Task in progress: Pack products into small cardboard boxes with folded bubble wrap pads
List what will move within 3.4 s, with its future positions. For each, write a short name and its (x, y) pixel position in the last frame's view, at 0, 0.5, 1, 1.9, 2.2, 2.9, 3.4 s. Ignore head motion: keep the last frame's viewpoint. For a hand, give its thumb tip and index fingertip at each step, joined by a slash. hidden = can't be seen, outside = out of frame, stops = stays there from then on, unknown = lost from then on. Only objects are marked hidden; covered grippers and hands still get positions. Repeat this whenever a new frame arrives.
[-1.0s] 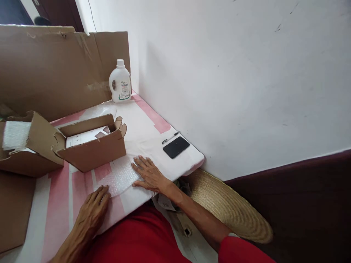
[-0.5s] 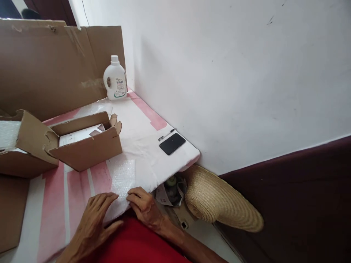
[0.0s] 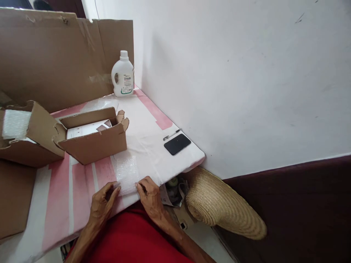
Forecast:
clear bubble wrap sheet: (127, 175) (127, 174) (128, 176) (127, 179) (128, 179) (88, 128) (91, 133)
left hand: (119, 188)/(118, 186) (123, 192)/(125, 184) (120, 190)/(125, 186) (128, 192)/(130, 176) (122, 189)/(126, 178) (79, 131)/(85, 129) (87, 136)/(90, 137)
right hand: (138, 183)/(136, 190) (139, 182)/(137, 186) (138, 188)/(133, 183) (132, 180)/(129, 168) (133, 186)/(129, 177) (97, 125)/(98, 127) (96, 132)/(97, 135)

